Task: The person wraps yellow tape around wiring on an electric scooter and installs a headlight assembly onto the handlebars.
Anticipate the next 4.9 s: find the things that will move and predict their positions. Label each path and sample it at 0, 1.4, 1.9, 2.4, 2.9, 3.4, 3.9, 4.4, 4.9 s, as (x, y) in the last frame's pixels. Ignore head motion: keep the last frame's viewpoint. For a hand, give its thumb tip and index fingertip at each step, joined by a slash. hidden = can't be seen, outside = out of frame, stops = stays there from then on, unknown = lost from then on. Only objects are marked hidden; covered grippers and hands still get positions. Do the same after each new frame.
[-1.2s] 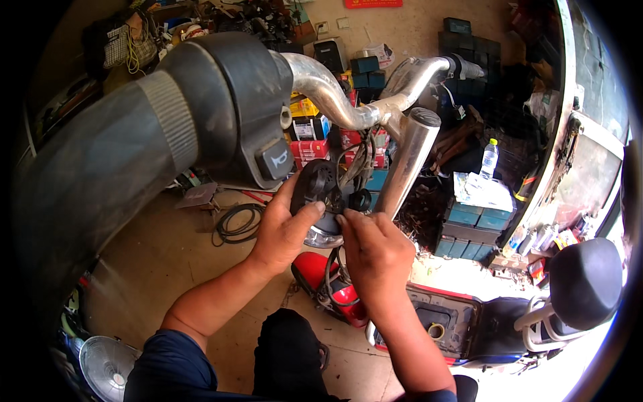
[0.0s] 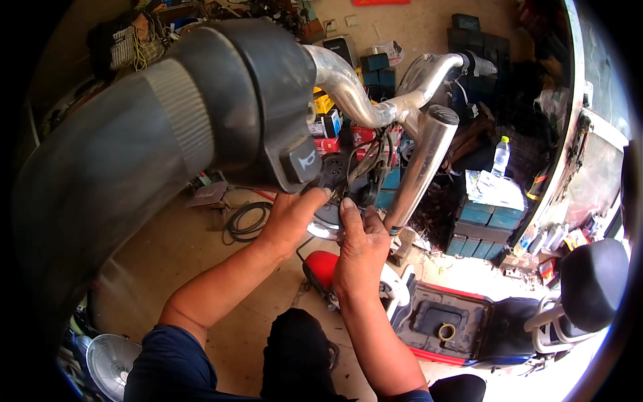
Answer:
black headlight assembly with chrome rim: (330, 201) (325, 206) (333, 205) (332, 207) (319, 191) (346, 187) (344, 225) stops
left hand: (324, 193)/(330, 178) (328, 192)/(334, 159) (329, 193)/(333, 155) (339, 192)/(336, 157) (333, 191)/(324, 158) (361, 189)/(322, 155) (355, 341)/(359, 318) (334, 398)/(332, 398) outside
right hand: (350, 202)/(348, 197) (349, 196)/(351, 191) (357, 204)/(351, 197) (356, 199)/(349, 197) (357, 249)/(358, 240) (447, 380)/(447, 371) outside unknown

